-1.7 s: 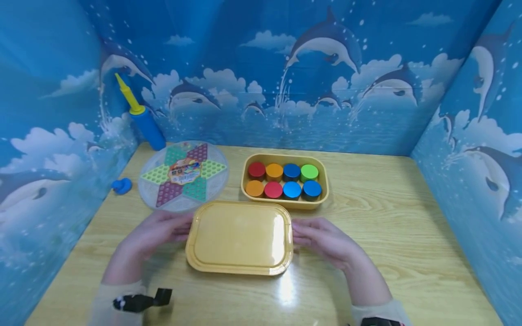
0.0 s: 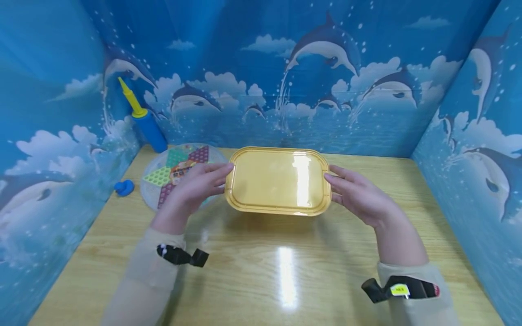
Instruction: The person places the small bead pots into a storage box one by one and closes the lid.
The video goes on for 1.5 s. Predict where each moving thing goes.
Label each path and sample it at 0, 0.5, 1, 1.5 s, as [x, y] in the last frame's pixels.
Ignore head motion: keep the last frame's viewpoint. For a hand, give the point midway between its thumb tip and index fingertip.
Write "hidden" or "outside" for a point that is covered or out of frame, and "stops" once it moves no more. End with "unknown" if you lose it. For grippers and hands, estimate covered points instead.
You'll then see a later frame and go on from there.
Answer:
yellow plastic box lid: [278, 181] [286, 176] [291, 160] [289, 165]
left hand: [231, 166] [240, 160] [238, 152] [241, 160]
right hand: [326, 171] [330, 161] [344, 148] [339, 157]

